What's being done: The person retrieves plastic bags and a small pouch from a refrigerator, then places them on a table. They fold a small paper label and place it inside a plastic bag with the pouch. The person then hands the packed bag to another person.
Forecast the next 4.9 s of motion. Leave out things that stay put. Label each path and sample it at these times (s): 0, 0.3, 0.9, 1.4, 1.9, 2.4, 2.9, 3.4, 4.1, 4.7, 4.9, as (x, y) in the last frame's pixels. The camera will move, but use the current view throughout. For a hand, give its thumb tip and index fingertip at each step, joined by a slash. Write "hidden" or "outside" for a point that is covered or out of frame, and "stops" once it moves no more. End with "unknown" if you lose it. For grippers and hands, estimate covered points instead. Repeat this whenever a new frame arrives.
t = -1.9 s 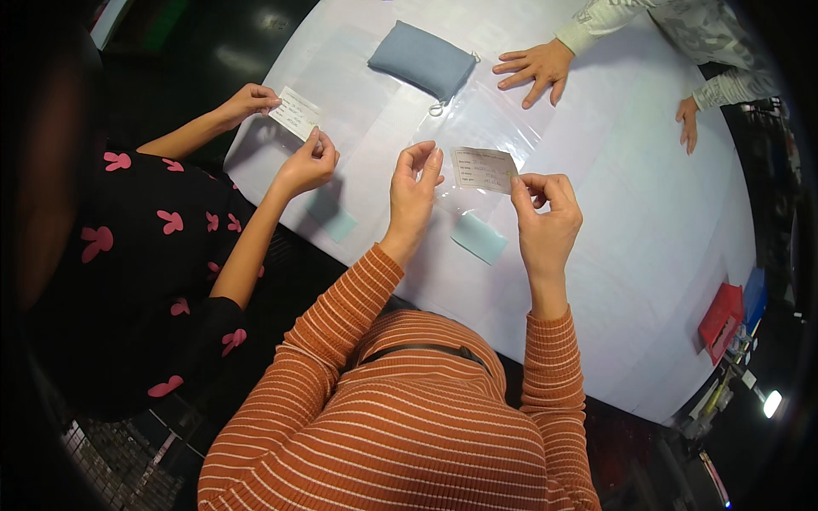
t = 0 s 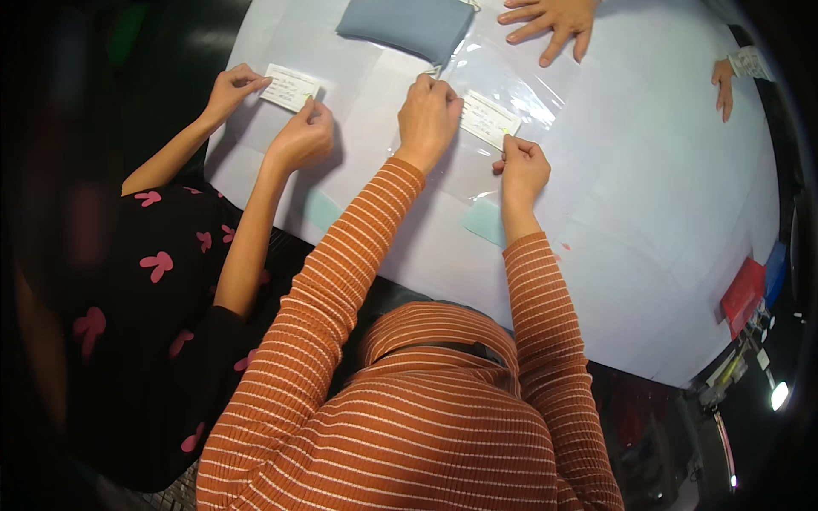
left hand: (457, 101)/(447, 99) (462, 105)/(442, 87) (475, 131)/(483, 98) (472, 139)/(475, 98) (479, 138)/(471, 92) (479, 138)/(471, 92) (479, 140)/(471, 93) (477, 137)/(470, 94) (342, 88)/(339, 69) (354, 196)/(335, 176) (357, 197)/(345, 177)
right hand: (506, 138)/(507, 145) (509, 139)/(519, 149) (484, 134)/(497, 108) (479, 139)/(498, 109) (486, 140)/(515, 112) (488, 141)/(514, 112) unknown

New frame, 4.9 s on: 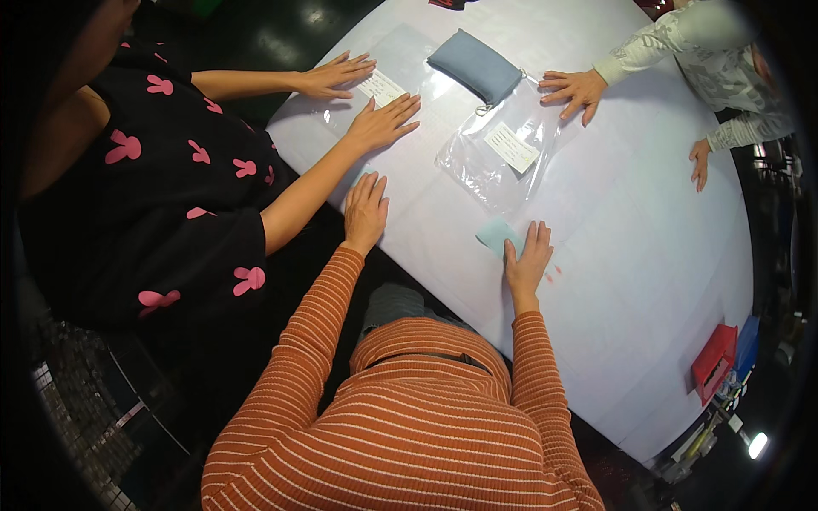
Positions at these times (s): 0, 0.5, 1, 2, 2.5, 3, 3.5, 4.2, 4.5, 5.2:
white paper label: (511, 147) (511, 147) (511, 147) (528, 126) (448, 179) (444, 189) (439, 198) (452, 214) (446, 208) hidden
clear plastic bag: (504, 148) (504, 148) (504, 148) (525, 117) (462, 160) (452, 178) (456, 183) (466, 190) (457, 189) (455, 186)
clear plastic bag: (383, 84) (383, 84) (383, 84) (383, 84) (383, 84) (434, 176) (429, 190) (444, 200) (438, 213) (437, 204)
light blue backing paper: (497, 238) (495, 242) (480, 234) (562, 165) (477, 208) (479, 226) (501, 200) (520, 163) (499, 74) (503, 78)
light blue backing paper: hidden (383, 190) (472, 216) hidden hidden hidden hidden hidden hidden hidden
blue-grey zip pouch: (476, 66) (476, 66) (476, 66) (476, 66) (476, 66) (476, 66) (476, 66) (476, 66) (475, 52) (471, 2)
left hand: (386, 201)/(383, 178) (382, 193)/(384, 177) (466, 202)/(469, 193) (525, 177)/(533, 163) (412, 194)/(405, 163) (457, 231)/(442, 187) (455, 229)/(435, 196) (445, 155)/(439, 152) (442, 166)/(439, 155) (447, 164)/(447, 162)
right hand: (512, 239)/(535, 221) (501, 240)/(510, 236) (488, 217)/(496, 208) (541, 141)/(545, 139) (479, 183)/(474, 182) (479, 194)/(487, 199) (503, 172)/(501, 179) (511, 136)/(522, 144) (491, 62)/(511, 76) (473, 91)/(478, 79)

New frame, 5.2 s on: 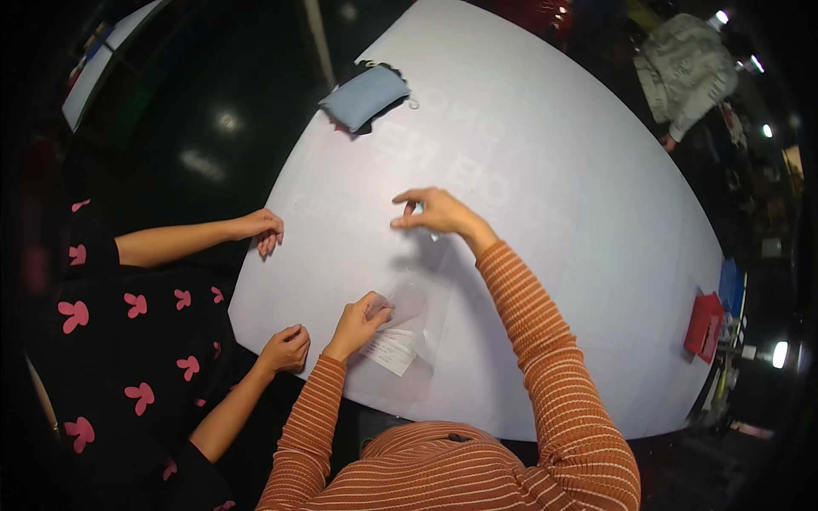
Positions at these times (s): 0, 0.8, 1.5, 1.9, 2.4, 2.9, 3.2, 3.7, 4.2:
clear plastic bag: (403, 335) (461, 510) outside (157, 469) (144, 429) (145, 453) (145, 453) (145, 453) hidden
clear plastic bag: (390, 342) outside outside (158, 468) (141, 424) (141, 449) (141, 449) (141, 449) hidden
light blue backing paper: (424, 217) (507, 485) hidden hidden (230, 456) (173, 456) (148, 453) (165, 462) (137, 319)
left hand: (387, 310)/(388, 307) (430, 500)/(441, 498) (182, 507)/(184, 501) (124, 440)/(131, 438) (98, 395)/(98, 387) (149, 456)/(149, 443) (153, 460)/(158, 446) (165, 451)/(168, 449) (127, 308)/(142, 299)
right hand: (394, 228)/(397, 202) (477, 501)/(522, 445) outside (186, 467)/(204, 468) (206, 443)/(210, 431) (193, 487)/(184, 475) (154, 459)/(135, 454) (149, 460)/(140, 447) (142, 325)/(136, 322)

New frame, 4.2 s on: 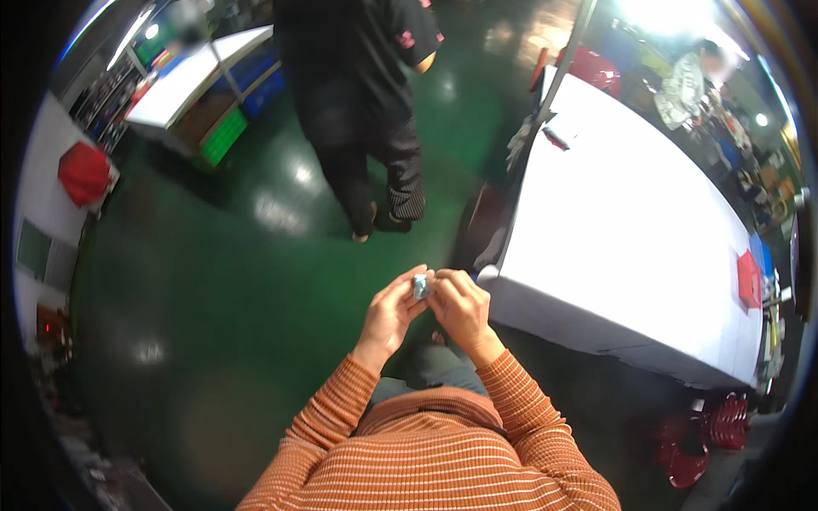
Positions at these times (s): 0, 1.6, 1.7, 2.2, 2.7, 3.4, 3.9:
light blue backing paper: (421, 286) (439, 169) (438, 171) (464, 183) (459, 170) (488, 216) hidden
left hand: (403, 275)/(421, 267) (439, 169)/(442, 168) (439, 171)/(442, 170) (452, 173)/(453, 183) (457, 169)/(460, 175) (421, 204)/(420, 207) (380, 226)/(381, 224)
right hand: (429, 292)/(434, 284) (444, 166)/(442, 171) (444, 168)/(442, 172) (462, 179)/(459, 181) (460, 170)/(464, 164) (490, 210)/(487, 220) (476, 224)/(480, 229)

